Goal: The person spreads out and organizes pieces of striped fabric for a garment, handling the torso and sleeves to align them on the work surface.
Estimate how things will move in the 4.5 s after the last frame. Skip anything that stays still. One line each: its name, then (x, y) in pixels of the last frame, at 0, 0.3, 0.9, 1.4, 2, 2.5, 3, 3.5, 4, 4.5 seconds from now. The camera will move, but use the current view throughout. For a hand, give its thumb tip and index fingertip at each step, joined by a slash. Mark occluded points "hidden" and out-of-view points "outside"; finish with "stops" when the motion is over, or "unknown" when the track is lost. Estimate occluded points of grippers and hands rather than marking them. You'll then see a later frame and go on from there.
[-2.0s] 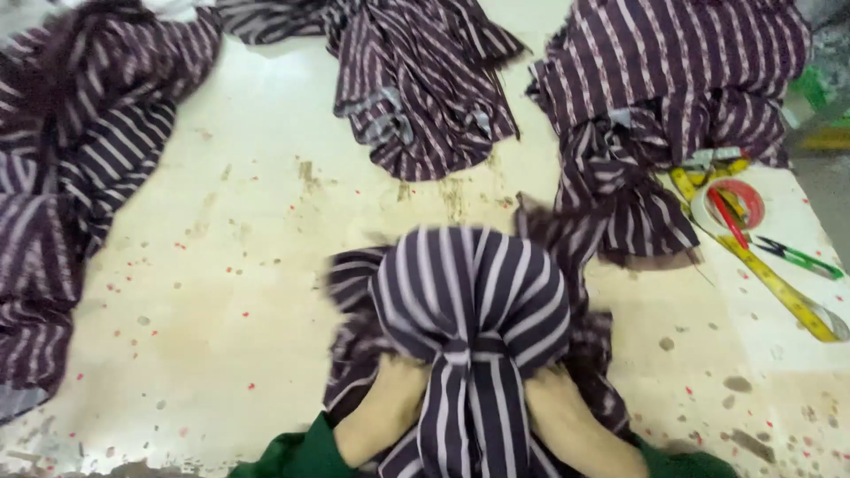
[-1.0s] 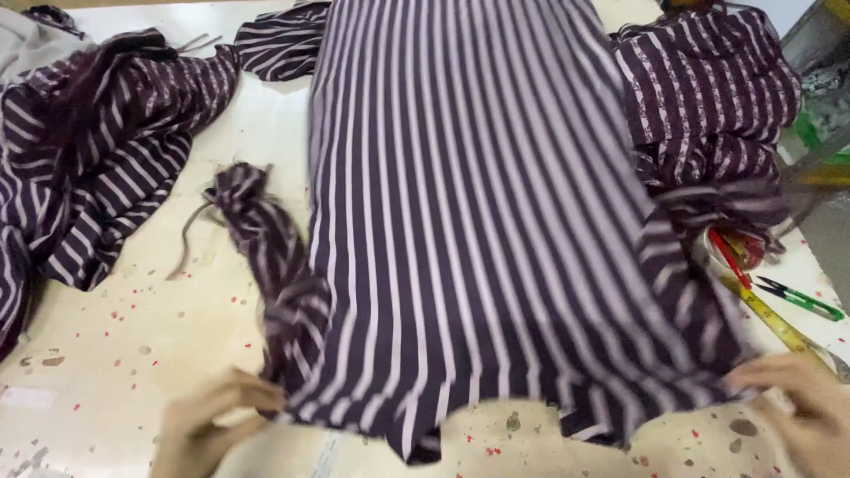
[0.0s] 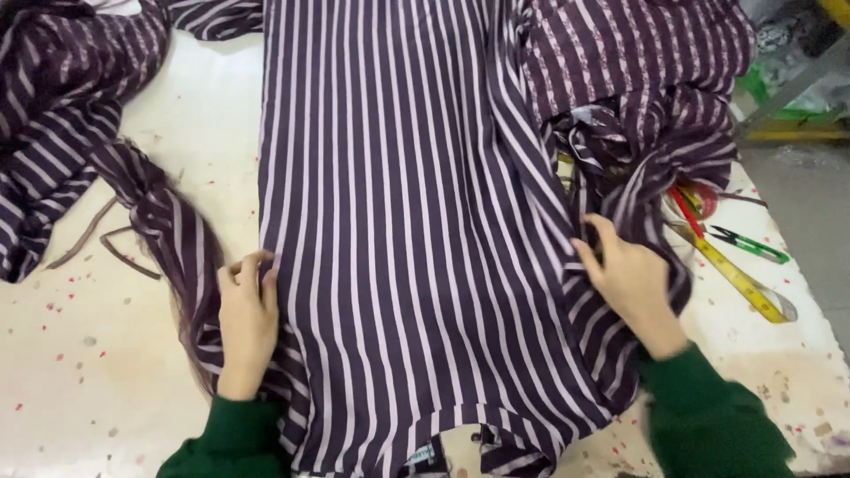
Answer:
purple striped long-sleeved dress: (412, 219) (414, 205) (404, 189) (406, 179) (410, 168) (401, 190) (386, 226) (391, 227) (398, 227) (402, 228)
left hand: (275, 275)/(271, 258) (281, 288)/(274, 284) (261, 189)/(246, 190) (271, 186)/(260, 172) (311, 165)/(284, 150) (366, 227)/(349, 196) (387, 379)/(383, 385) (332, 395)/(383, 341) (382, 400)/(395, 363) (381, 396)/(396, 363)
right hand: (574, 246)/(581, 226) (587, 261)/(591, 261) (539, 143)/(552, 142) (548, 136)/(560, 126) (490, 145)/(510, 122) (433, 230)/(441, 198) (496, 380)/(479, 361) (510, 391)/(466, 342) (418, 404)/(412, 399) (447, 405)/(438, 388)

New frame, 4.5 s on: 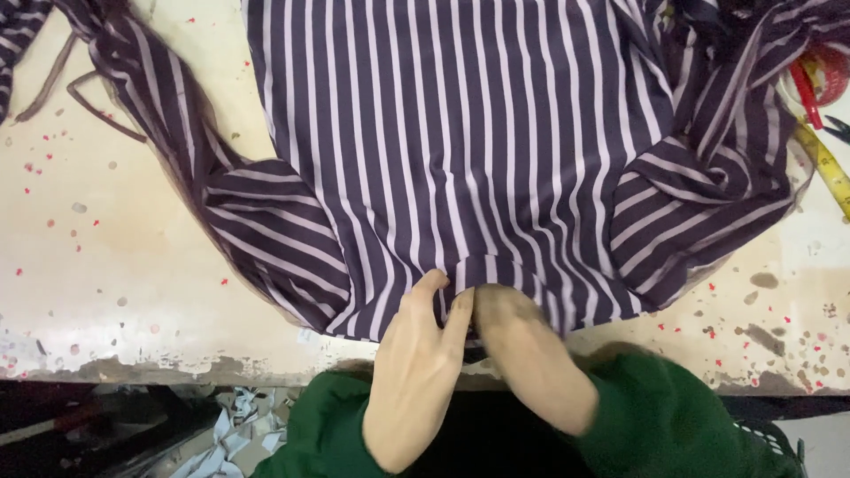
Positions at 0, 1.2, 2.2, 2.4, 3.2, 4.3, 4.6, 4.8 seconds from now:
purple striped long-sleeved dress: (462, 113) (467, 147) (474, 168) (468, 168) (458, 172) (459, 164) (455, 165) (447, 165)
left hand: (433, 320)/(456, 288) (481, 349)/(471, 334) (474, 354)/(487, 333) (469, 354)/(481, 329) (463, 354)/(474, 329) (463, 357)/(472, 330) (448, 361)/(446, 353) (440, 342)/(394, 363)
right hand: (493, 324)/(484, 305) (511, 365)/(510, 333) (555, 335)/(548, 330) (531, 339)/(525, 320) (485, 311)/(472, 296) (515, 315)/(476, 314) unknown

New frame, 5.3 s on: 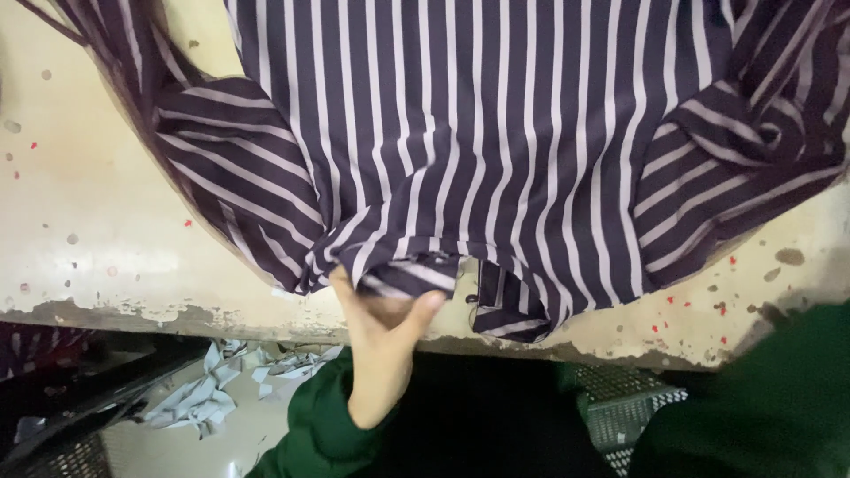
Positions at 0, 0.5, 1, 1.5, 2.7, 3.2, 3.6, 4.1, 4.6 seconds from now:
purple striped long-sleeved dress: (471, 106) (457, 94) (445, 90) stops
green thread snips: hidden (500, 254) (497, 251) (497, 255) (499, 259) (500, 294) (511, 287) (494, 267) (491, 262)
left hand: (436, 298)/(365, 247) (439, 275)/(413, 228) (440, 275)/(411, 230) (443, 274)/(398, 223) (445, 274)/(390, 208) (450, 274)/(420, 237) (448, 277)/(416, 261) (445, 277)/(419, 247) (447, 278)/(410, 233)
right hand: (766, 180)/(762, 148) (484, 267)/(478, 233) (476, 265)/(471, 237) (480, 262)/(466, 249) (477, 265)/(464, 249) (493, 254)/(458, 258) (483, 306)/(475, 255) (480, 275)/(479, 248) (477, 272)/(472, 253)

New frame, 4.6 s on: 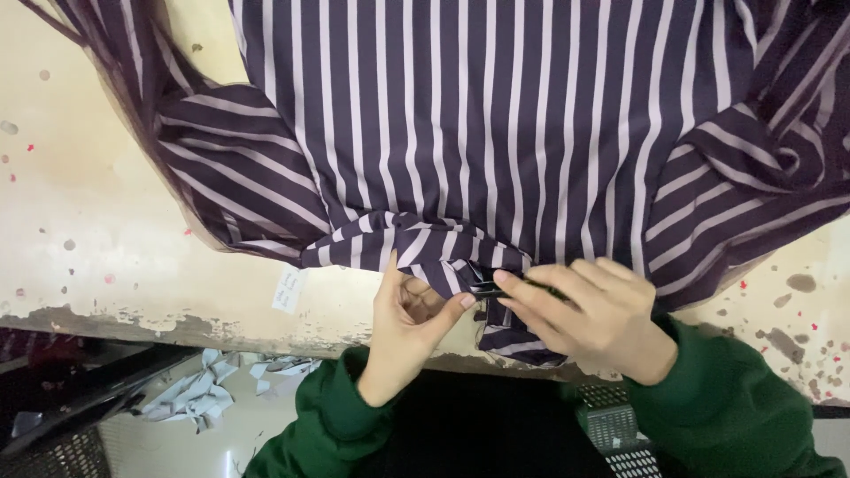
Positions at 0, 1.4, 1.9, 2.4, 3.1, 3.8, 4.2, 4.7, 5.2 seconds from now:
purple striped long-sleeved dress: (478, 106) (489, 109) (485, 133) (510, 73) (484, 117) (481, 48) (493, 52) (458, 58) (474, 69)
green thread snips: (519, 285) (619, 265) hidden hidden hidden hidden hidden hidden hidden
left hand: (470, 297)/(432, 248) (473, 327)/(408, 255) (292, 304)/(282, 288) (311, 305)/(271, 239) (293, 303)/(226, 255) (226, 160)/(207, 159) (228, 164)/(192, 146) (318, 251)/(254, 205) (335, 257)/(257, 207)
right hand: (504, 295)/(500, 276) (638, 279)/(646, 245) unknown

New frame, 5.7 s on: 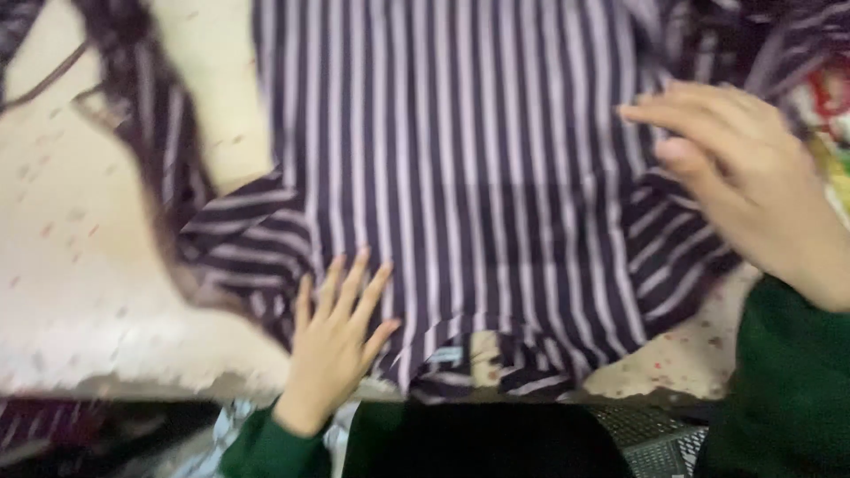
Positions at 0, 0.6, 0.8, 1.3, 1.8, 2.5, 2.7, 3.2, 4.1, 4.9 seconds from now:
purple striped long-sleeved dress: (458, 146) (461, 101) (457, 94) (449, 107) (462, 151) (465, 198) (468, 196) (473, 204) (478, 202) (465, 198)
left hand: (398, 326)/(384, 266) (686, 129)/(707, 121) (668, 122)/(695, 121) (674, 133)/(671, 128) (619, 233)/(634, 206) (501, 379)/(494, 323) (500, 379)/(491, 327) (501, 383)/(486, 328) (515, 387)/(504, 367) (580, 402)/(581, 367)
right hand: (667, 152)/(630, 123) (626, 286)/(648, 239) (613, 290)/(649, 239) (617, 288)/(655, 243) (630, 305)/(628, 272) (538, 349)/(513, 323) (535, 347)/(501, 315) (542, 349)/(515, 312) (639, 358)/(626, 356) (671, 315)/(650, 306)

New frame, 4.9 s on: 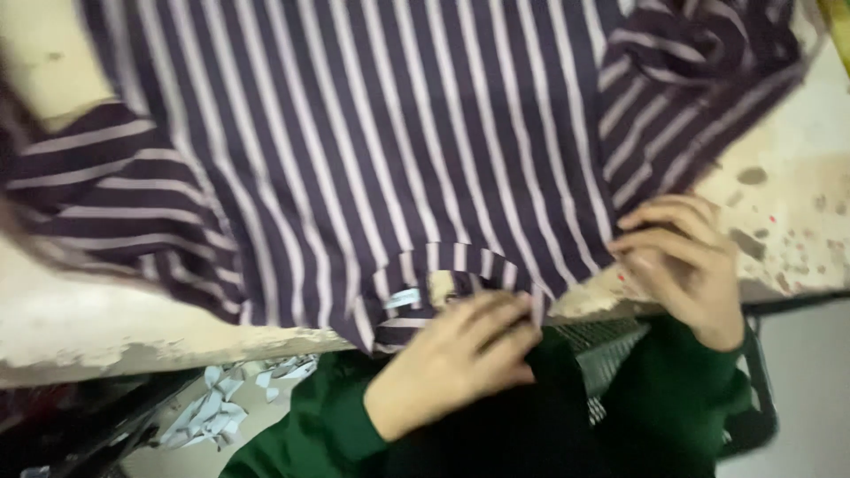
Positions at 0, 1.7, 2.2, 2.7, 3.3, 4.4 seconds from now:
purple striped long-sleeved dress: (385, 126) outside outside outside outside (446, 6)
left hand: (526, 367)/(526, 329) outside outside (103, 209)/(96, 199) outside outside
right hand: (635, 255)/(613, 244) (571, 117)/(555, 82) (484, 48)/(467, 31) (494, 44)/(480, 33) (533, 51)/(529, 49) (521, 218)/(540, 128)

